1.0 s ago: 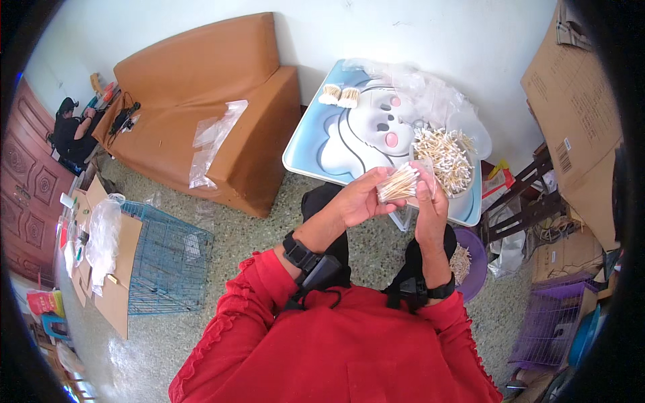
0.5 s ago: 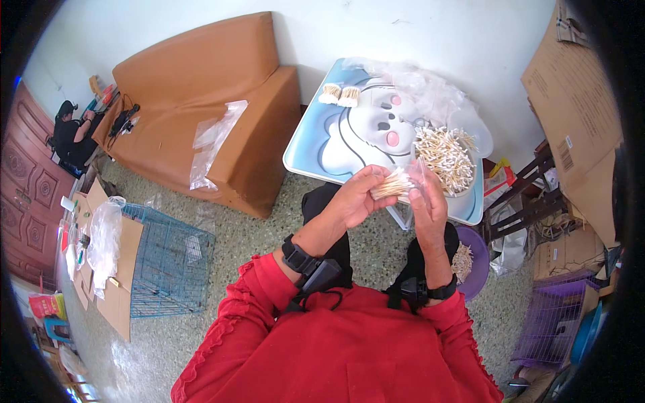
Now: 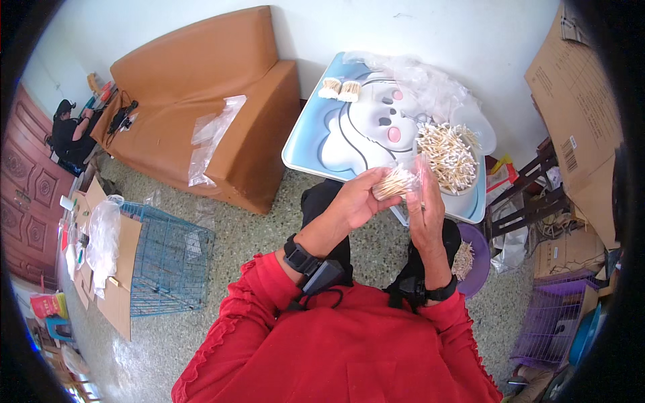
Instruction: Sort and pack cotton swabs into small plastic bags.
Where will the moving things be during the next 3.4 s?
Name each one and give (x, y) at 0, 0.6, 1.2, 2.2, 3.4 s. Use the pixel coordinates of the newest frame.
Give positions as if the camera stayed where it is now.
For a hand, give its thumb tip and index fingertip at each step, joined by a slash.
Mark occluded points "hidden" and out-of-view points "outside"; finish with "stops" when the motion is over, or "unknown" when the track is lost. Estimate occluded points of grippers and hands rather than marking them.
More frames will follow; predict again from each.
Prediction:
bundle of cotton swabs: (394, 184) (367, 187) (392, 188) (383, 195) (387, 183)
small clear plastic bag: (412, 174) (416, 173) (420, 171) (401, 183) (412, 174)
left hand: (380, 168)/(392, 169) (362, 170)/(378, 172) (375, 168)/(387, 175) (377, 181)/(385, 179) (380, 182)/(386, 176)
right hand: (411, 190)/(418, 164) (392, 194)/(396, 172) (426, 182)/(414, 174) (399, 190)/(401, 178) (414, 175)/(403, 167)

